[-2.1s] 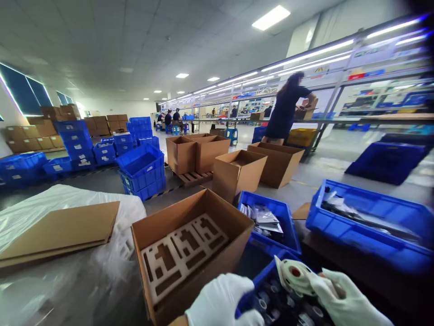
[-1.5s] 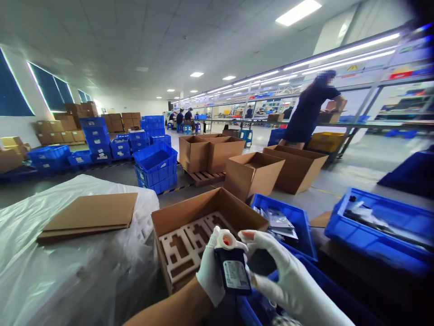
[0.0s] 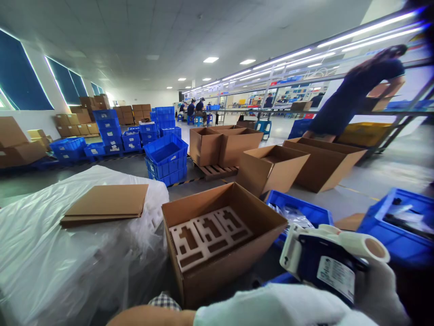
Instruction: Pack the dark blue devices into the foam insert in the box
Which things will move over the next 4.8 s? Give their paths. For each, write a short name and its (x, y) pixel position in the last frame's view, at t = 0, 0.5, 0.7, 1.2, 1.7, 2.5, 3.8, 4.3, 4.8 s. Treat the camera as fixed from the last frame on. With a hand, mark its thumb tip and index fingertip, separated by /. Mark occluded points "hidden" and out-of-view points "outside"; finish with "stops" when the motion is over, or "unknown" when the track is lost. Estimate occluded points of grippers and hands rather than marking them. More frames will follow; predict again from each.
dark blue device with white top and cord: hidden hidden hidden (258, 207) (202, 220) (195, 230) (196, 234) stops

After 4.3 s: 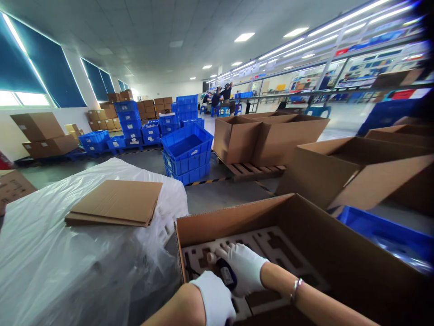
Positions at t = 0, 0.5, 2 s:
left hand: outside/(225, 324) outside/(226, 324) outside/(202, 322)
right hand: (236, 289)/(217, 259) (235, 290)/(217, 259) (227, 282)/(213, 253)

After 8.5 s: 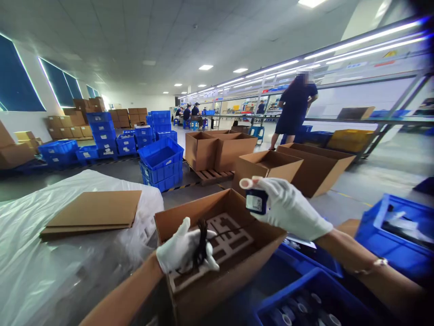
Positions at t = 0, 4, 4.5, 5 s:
dark blue device with white top and cord: (255, 197) (212, 244) stops
dark blue device with white top and cord: hidden (271, 321) (291, 323) (340, 259)
left hand: (192, 220)/(218, 238) (231, 265)/(273, 264) unknown
right hand: (254, 203)/(253, 180) outside/(270, 262) (274, 324)/(297, 274) (315, 267)/(351, 227)

